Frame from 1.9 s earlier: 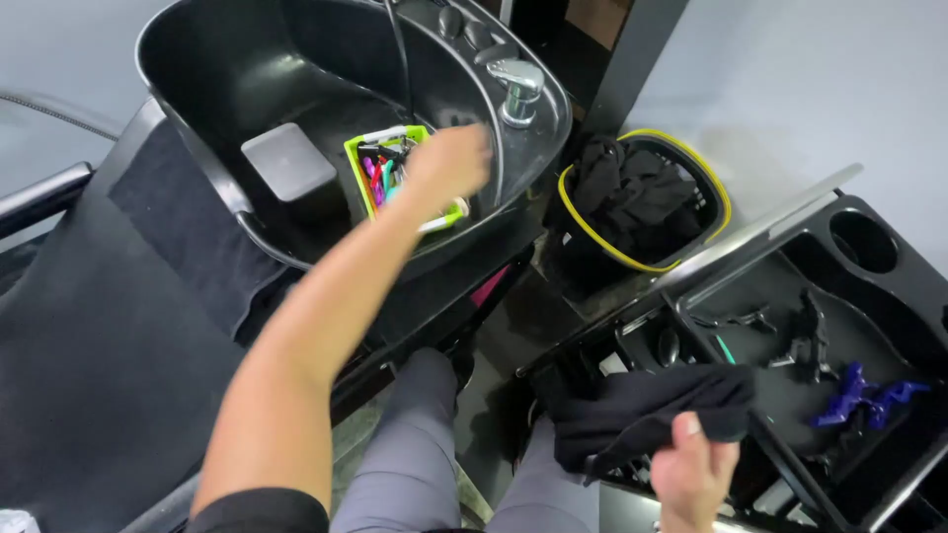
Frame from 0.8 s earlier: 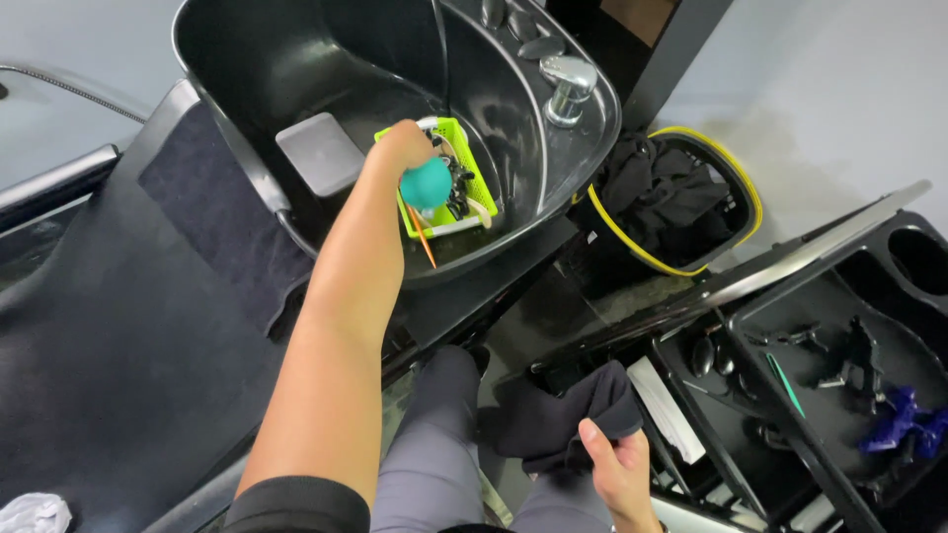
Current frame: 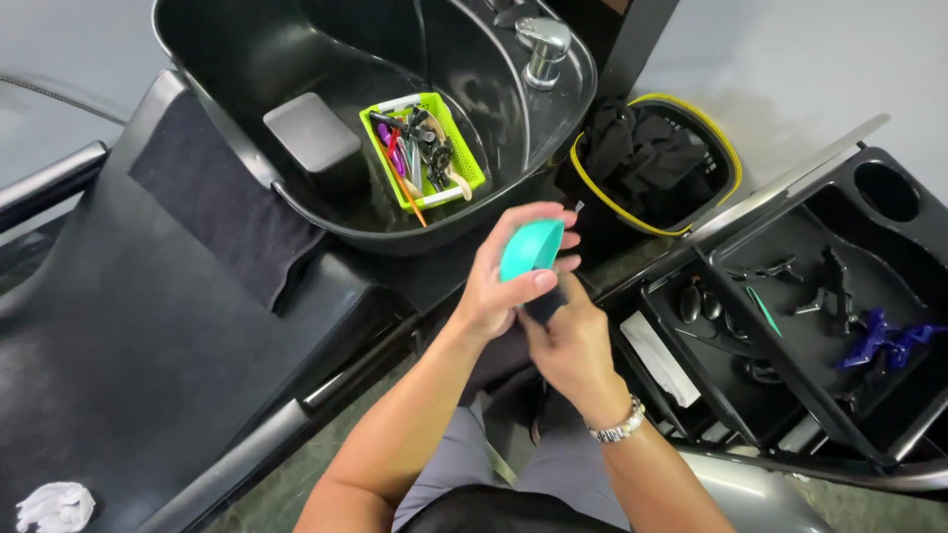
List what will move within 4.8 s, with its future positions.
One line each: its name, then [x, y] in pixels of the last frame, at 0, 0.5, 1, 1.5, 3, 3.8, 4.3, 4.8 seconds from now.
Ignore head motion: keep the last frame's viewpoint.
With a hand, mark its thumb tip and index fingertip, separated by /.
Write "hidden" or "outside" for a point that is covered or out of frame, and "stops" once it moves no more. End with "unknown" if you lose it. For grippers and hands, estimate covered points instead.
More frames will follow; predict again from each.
black towel: [533, 314] [520, 346] [512, 373] [508, 392] [457, 349] [457, 401] [414, 411] [413, 406]
teal bowl: [530, 252] [522, 290] [521, 308] [506, 313] [506, 312] [436, 364] [369, 370] [390, 348]
left hand: [556, 281]/[558, 207] [533, 268]/[551, 253] [526, 280]/[552, 273] [512, 294]/[541, 291] [528, 351]/[523, 318] [432, 370]/[450, 352] [346, 342]/[390, 316] [395, 334]/[417, 318]
right hand: [522, 309]/[539, 291] [513, 367]/[532, 363] [536, 379]/[552, 381] [509, 405]/[530, 399] [567, 289]/[542, 321] [437, 310]/[423, 355] [401, 371]/[405, 383] [402, 404]/[397, 389]

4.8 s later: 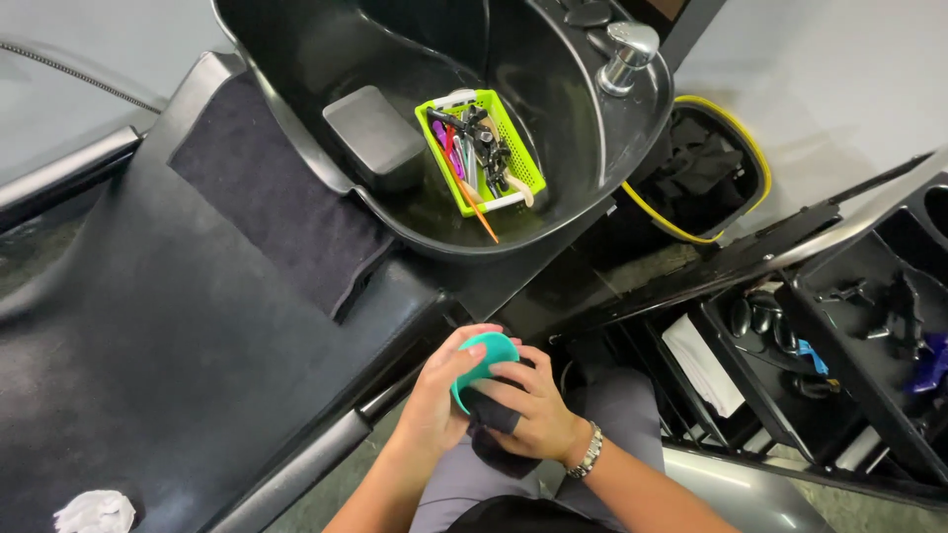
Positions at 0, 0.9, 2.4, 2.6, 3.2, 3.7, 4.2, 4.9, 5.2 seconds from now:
black towel: [496, 422] [667, 372] [679, 384] [656, 386] [636, 398] [676, 309] [654, 377] [718, 366] [737, 391]
teal bowl: [483, 364] [634, 374] [892, 330] stops
black hair clip: hidden hidden hidden hidden [566, 168] [664, 338] [689, 320] [701, 360] [703, 358]
left hand: [483, 348]/[498, 331] [668, 406]/[652, 334] [505, 165]/[495, 158] [495, 159]/[486, 153] [558, 176]/[586, 169] [635, 360]/[658, 332] [635, 340]/[670, 320] [653, 377]/[683, 364] [661, 380]/[680, 390]
right hand: [483, 419]/[478, 403] [694, 331]/[656, 366] [672, 384]/[688, 346] [658, 386]/[663, 357] [651, 380]/[643, 354] [685, 289]/[656, 304] [674, 337]/[643, 311] [746, 313]/[695, 343] [769, 339]/[716, 374]

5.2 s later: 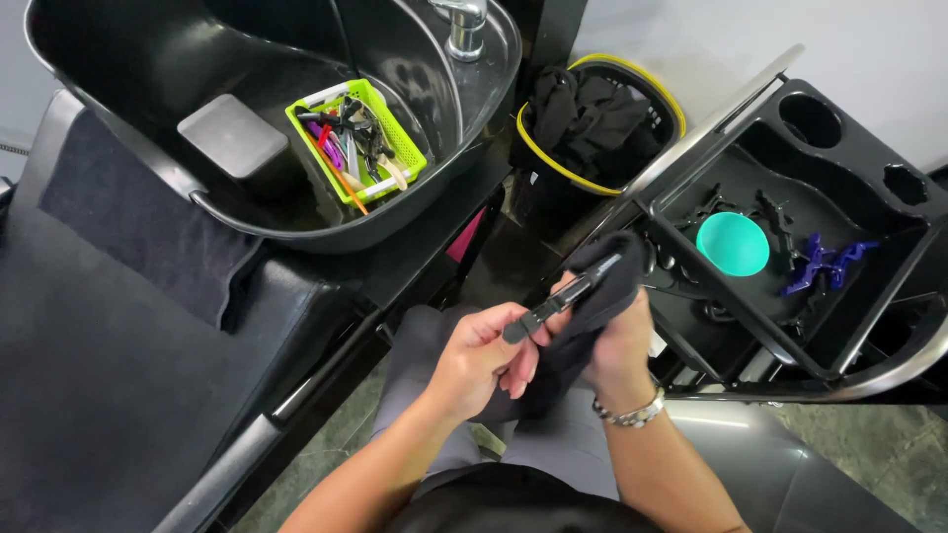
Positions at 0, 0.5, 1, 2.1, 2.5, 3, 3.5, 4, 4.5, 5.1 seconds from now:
black towel: [581, 326] [600, 305] [557, 331] [522, 356] [544, 295] [528, 314] [546, 347] [539, 348] [520, 342] [523, 325]
black hair clip: [560, 301] [574, 279] [562, 272] [464, 239] [534, 253] [500, 254] [477, 272] [494, 251] [498, 270] [507, 283]
left hand: [523, 330]/[543, 337] [524, 315]/[548, 326] [520, 314]/[526, 328] [478, 254]/[490, 232] [513, 292]/[520, 244] [491, 282]/[518, 246] [459, 264]/[493, 264] [469, 284]/[497, 299] [429, 260]/[476, 312] [444, 261]/[484, 321]
right hand: [597, 268]/[564, 314] [648, 254]/[630, 250] [558, 302]/[556, 320] [571, 306]/[552, 322] [533, 291]/[517, 261] [531, 317]/[530, 319] [565, 326]/[559, 340] [539, 329]/[541, 335] [563, 294]/[552, 294] [557, 284]/[539, 280]

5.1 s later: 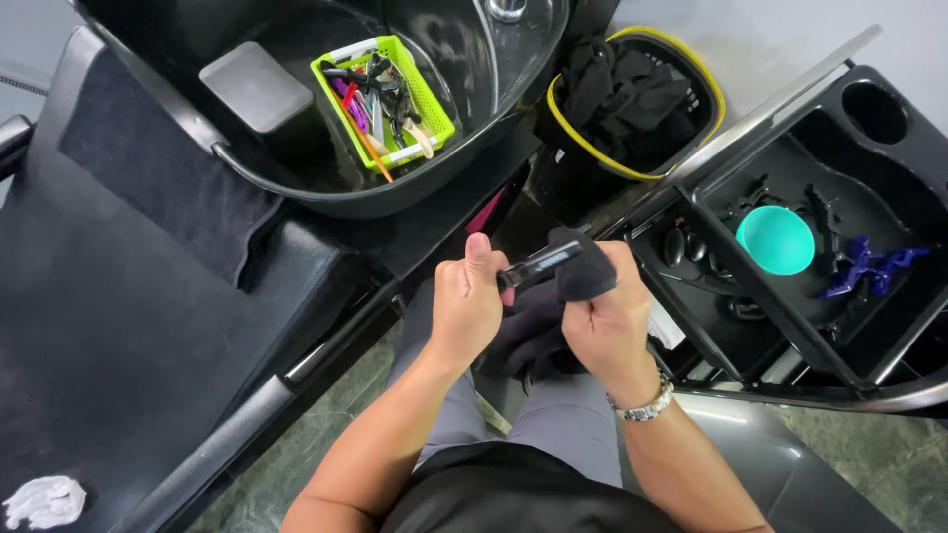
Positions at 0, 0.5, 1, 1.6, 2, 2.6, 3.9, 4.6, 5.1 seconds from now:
black towel: [548, 311] [534, 350] [521, 347] [520, 333] [511, 366] [552, 381] [553, 274] [568, 252] [537, 307]
black hair clip: [536, 266] [527, 289] [503, 341] [497, 319] [482, 311] [559, 320] [521, 295] [539, 284] [504, 240]
left hand: [473, 239]/[509, 304] [460, 244]/[497, 302] [472, 220]/[516, 287] [450, 218]/[491, 277] [434, 209]/[479, 267] [538, 292]/[520, 323] [514, 347]/[509, 242] [532, 267]/[553, 243] [487, 234]/[524, 235]
right hand: [588, 271]/[570, 265] [561, 343]/[558, 351] [506, 334]/[510, 347] [516, 328]/[523, 352] [503, 372]/[535, 387] [622, 318]/[620, 327] [548, 273]/[561, 259] [576, 243]/[550, 253] [514, 325]/[516, 326]

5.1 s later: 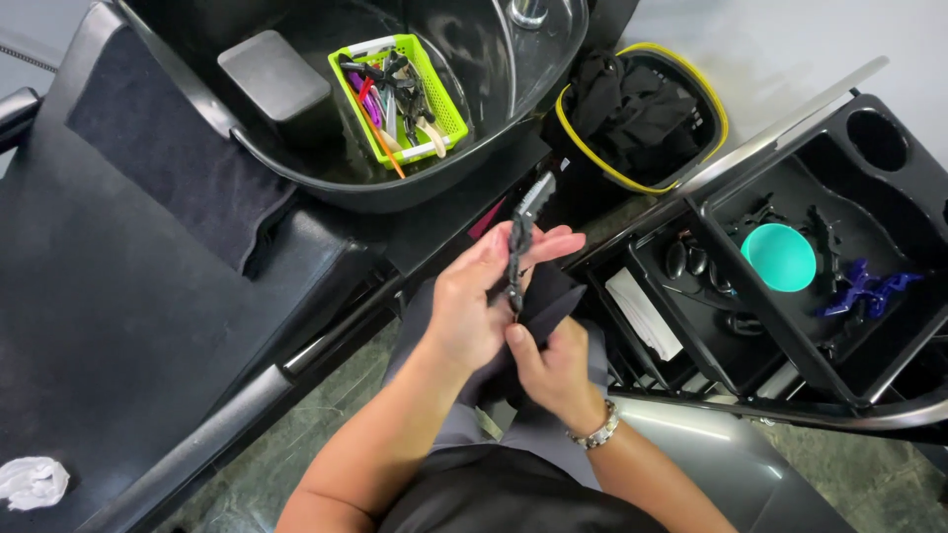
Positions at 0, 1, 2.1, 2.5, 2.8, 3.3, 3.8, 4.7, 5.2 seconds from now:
black towel: [545, 311] [556, 320] [566, 310] [573, 303] [557, 312] [559, 306] [546, 325] [553, 328] [574, 284]
black hair clip: [521, 241] [504, 246] [500, 252] [514, 253] [504, 248] [506, 252] [516, 244] [542, 247] [553, 285]
left hand: [505, 234]/[541, 237] [510, 241]/[530, 235] [512, 234]/[521, 251] [530, 238]/[546, 249] [543, 250]/[544, 244] [534, 263]/[536, 261] [507, 251]/[535, 241] [540, 266]/[540, 238] [519, 283]/[558, 282]
right hand: [521, 327]/[522, 328] [565, 293]/[583, 301] [544, 297]/[557, 305] [561, 287]/[567, 294] [553, 282]/[558, 289] [539, 293]/[543, 300] [561, 321]/[540, 323] [577, 303]/[558, 299] [587, 254]/[573, 260]

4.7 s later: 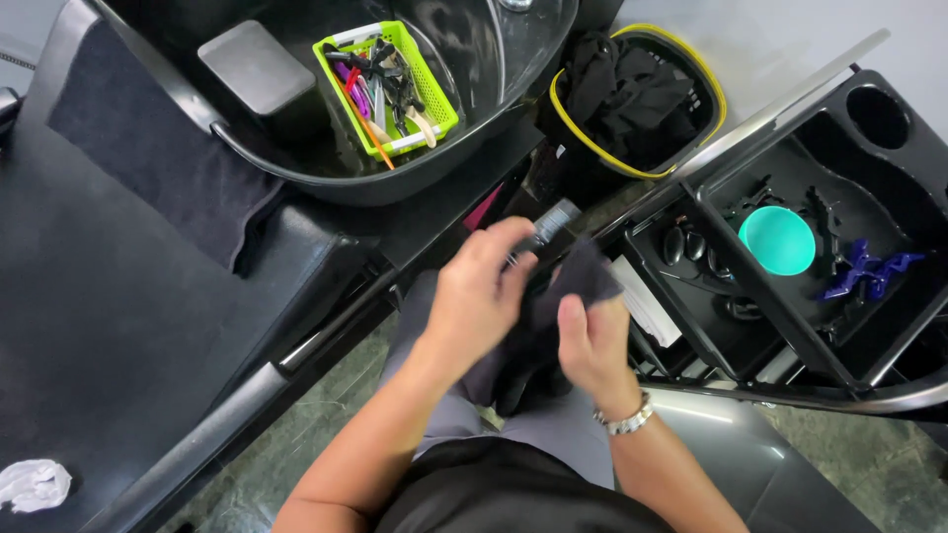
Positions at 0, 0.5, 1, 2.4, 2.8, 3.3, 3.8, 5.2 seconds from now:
black towel: [548, 318] [569, 274] [541, 279] [543, 293] [536, 321] [566, 329] [652, 331] [563, 285]
black hair clip: [536, 237] [547, 275] [525, 280] [528, 219] [504, 218] [544, 222] [826, 242] hidden
left hand: [534, 256]/[534, 227] [513, 274]/[553, 271] [504, 301]/[517, 223] [524, 248]/[548, 260] [527, 253]/[534, 244] [559, 269]/[576, 249] [528, 230]/[521, 244] [402, 121]/[443, 114]
right hand: [572, 293]/[553, 289] [581, 243]/[568, 250] [555, 264]/[550, 272] [527, 296]/[525, 267] [544, 275]/[552, 300] [560, 265]/[555, 299] [854, 257]/[815, 289] [634, 240]/[624, 225]

